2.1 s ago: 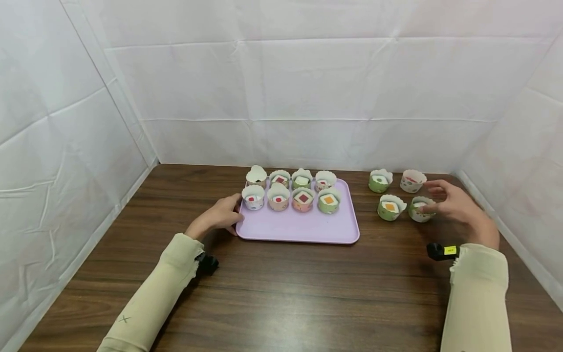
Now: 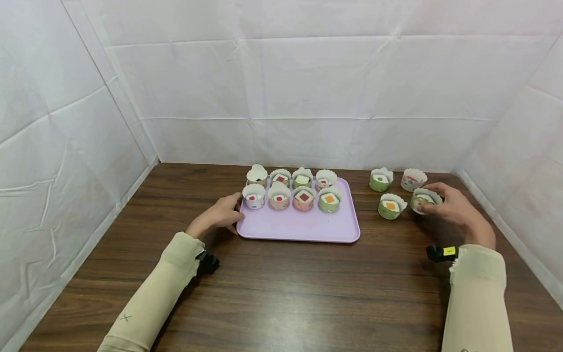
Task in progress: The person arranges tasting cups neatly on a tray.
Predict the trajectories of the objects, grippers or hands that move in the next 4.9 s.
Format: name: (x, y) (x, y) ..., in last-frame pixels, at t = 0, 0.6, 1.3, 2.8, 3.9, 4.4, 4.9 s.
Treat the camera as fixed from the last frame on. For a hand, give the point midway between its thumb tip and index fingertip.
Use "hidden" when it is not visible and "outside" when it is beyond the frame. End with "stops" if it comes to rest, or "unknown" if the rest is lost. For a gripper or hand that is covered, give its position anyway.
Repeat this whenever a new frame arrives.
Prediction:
patterned paper cup with green-dot sushi: (426, 201) (410, 188) (371, 190) (294, 206) (255, 214) stops
right hand: (418, 195) (402, 184) (365, 188) (290, 205) (258, 212) stops

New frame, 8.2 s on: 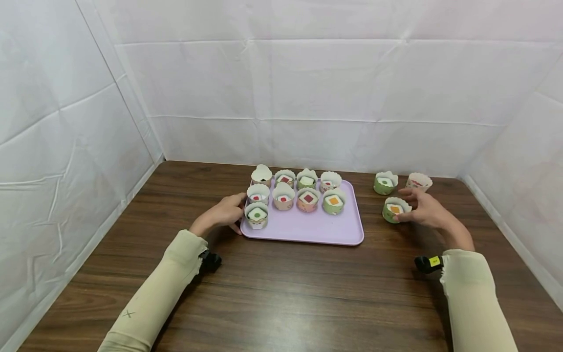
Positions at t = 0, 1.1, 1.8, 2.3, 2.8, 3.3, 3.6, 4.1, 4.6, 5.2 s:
green paper cup with orange-center sushi: (396, 210) (397, 211) (399, 206) (394, 202) (385, 201) (374, 200) (366, 202) (352, 205) (334, 206) (303, 211)
right hand: (394, 202) (393, 207) (395, 203) (390, 199) (382, 198) (371, 199) (364, 201) (351, 204) (333, 204) (302, 210)

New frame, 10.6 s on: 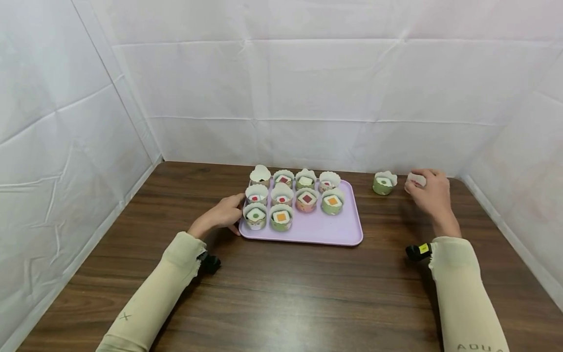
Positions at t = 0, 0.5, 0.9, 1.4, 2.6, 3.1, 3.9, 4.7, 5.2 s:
pale pink patterned paper cup with red food: (416, 183) (417, 185) (415, 188) (414, 194) (420, 193) (422, 190) (410, 185) (385, 181) (365, 185)
right hand: (407, 177) (412, 183) (409, 190) (408, 195) (420, 186) (418, 182) (406, 178) (381, 177) (362, 181)

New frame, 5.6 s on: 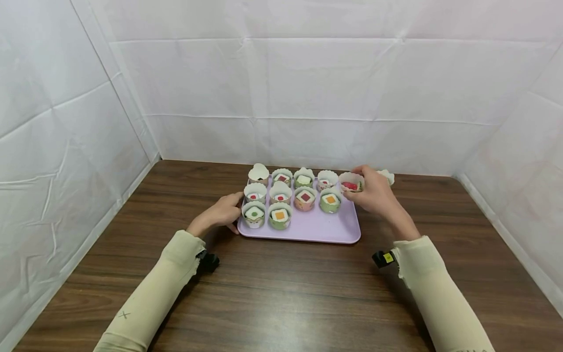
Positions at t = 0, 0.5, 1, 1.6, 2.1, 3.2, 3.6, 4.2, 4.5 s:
pale pink patterned paper cup with red food: (351, 185) (331, 193) (322, 201) (313, 211) (308, 216) stops
right hand: (349, 182) (330, 190) (318, 197) (309, 208) (306, 210) (306, 212) (309, 209) (313, 197) (332, 182)

